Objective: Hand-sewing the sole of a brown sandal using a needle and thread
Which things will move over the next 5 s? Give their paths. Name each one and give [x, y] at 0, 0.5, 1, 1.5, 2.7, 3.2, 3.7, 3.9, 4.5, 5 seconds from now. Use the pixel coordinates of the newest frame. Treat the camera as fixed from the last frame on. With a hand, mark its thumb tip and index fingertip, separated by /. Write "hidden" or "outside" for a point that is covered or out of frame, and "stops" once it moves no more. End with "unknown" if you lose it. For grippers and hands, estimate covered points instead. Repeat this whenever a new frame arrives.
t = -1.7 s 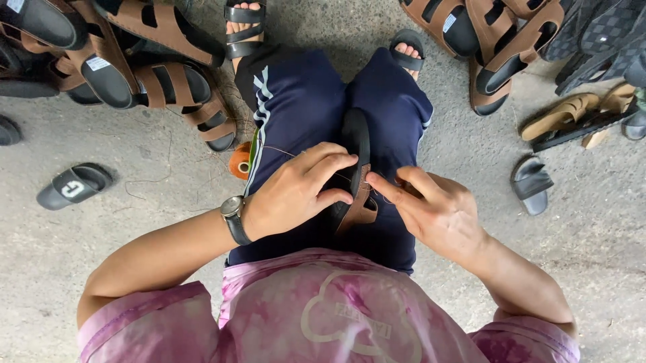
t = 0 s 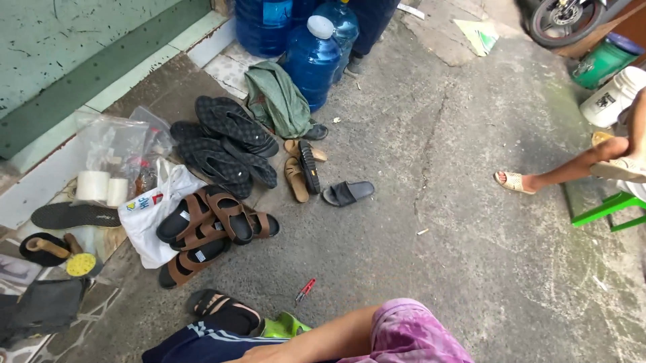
wooden-handled sewing awl: hidden hidden hidden [233, 349] outside outside outside outside outside outside
orange thread: hidden hidden [203, 356] outside outside outside outside outside outside outside

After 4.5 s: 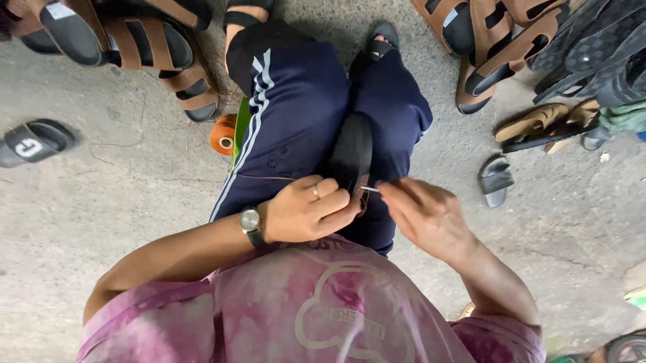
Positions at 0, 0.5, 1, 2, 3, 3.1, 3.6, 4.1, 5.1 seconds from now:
wooden-handled sewing awl: [378, 191] [376, 192] [397, 218] [406, 176] [372, 177] [372, 177] [385, 182] [398, 171] [370, 176]
orange thread: [266, 177] [274, 172] [372, 198] [283, 142] [275, 142] [278, 142] [255, 177] [346, 181] [335, 180]
left hand: [354, 206]/[346, 209] [349, 208]/[343, 209] [354, 192]/[336, 203] [355, 197]/[356, 154] [355, 200]/[359, 160] [356, 199]/[355, 161] [344, 186]/[344, 171] [340, 186]/[336, 169] [330, 187]/[322, 170]
right hand: [389, 201]/[379, 199] [389, 203]/[379, 197] [381, 212]/[381, 180] [404, 182]/[372, 170] [384, 180]/[375, 173] [383, 182]/[374, 173] [374, 185]/[376, 170] [402, 175]/[373, 169] [376, 185]/[372, 171]

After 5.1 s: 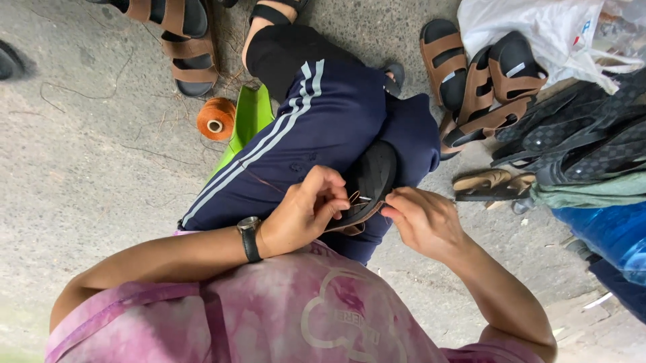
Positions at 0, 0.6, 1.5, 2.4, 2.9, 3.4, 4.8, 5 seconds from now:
brown sandal with black sole: [366, 188] [379, 193] [389, 184] [393, 197] [381, 198] [374, 203] [377, 201] [377, 196]
wooden-handled sewing awl: [382, 202] [395, 206] hidden [392, 222] [402, 232] [421, 236] hidden [376, 201]
orange thread: [352, 198] [364, 198] [408, 207] [414, 193] [386, 212] [394, 191] [315, 152] [314, 151]
left hand: [345, 203]/[342, 186] [357, 209]/[361, 183] [384, 214]/[394, 200] [379, 227]/[373, 227] [369, 223]/[352, 193] [463, 155]/[428, 176] [378, 221]/[387, 193] [379, 222]/[383, 190]
right hand: [385, 211]/[386, 197] [396, 209]/[392, 199] [464, 227]/[434, 205] [404, 232]/[398, 229] [383, 240]/[404, 212] [397, 220]/[391, 211] [401, 222]/[387, 201] [384, 213]/[384, 198]

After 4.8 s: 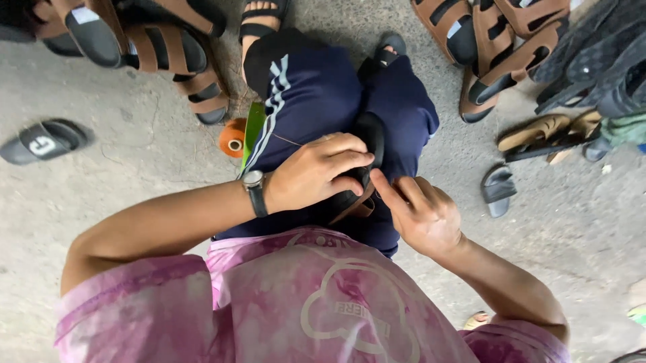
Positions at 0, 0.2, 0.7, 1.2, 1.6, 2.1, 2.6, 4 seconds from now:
wooden-handled sewing awl: hidden [369, 175] [386, 184] [394, 192] [402, 199] hidden hidden hidden
orange thread: [287, 140] [286, 140] [264, 168] [391, 184] [377, 183] [326, 155] hidden hidden
red thread snips: [410, 165] [410, 165] [410, 165] [410, 165] [410, 165] [410, 165] [410, 165] [375, 144]
left hand: [366, 193]/[368, 163] [366, 193]/[363, 161] [348, 177]/[351, 174] [363, 192]/[362, 176] [362, 194]/[341, 193] [252, 104]/[244, 112] [353, 189]/[366, 199] unknown
right hand: [396, 190]/[376, 172] [381, 185]/[376, 170] [377, 190]/[386, 173] [446, 209]/[422, 192] [387, 188]/[387, 179] [402, 242]/[397, 237] [386, 211]/[383, 197] [384, 155]/[383, 157]

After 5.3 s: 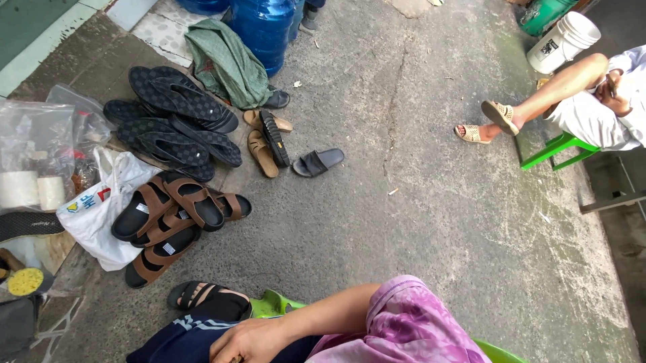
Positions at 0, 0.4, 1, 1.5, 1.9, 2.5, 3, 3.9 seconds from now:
wooden-handled sewing awl: hidden hidden hidden hidden outside [212, 342] outside hidden
red thread snips: hidden hidden [232, 361] [212, 347] outside outside outside outside
right hand: outside outside outside [224, 348]/[208, 336] outside outside/[182, 358] outside [216, 354]/[203, 350]

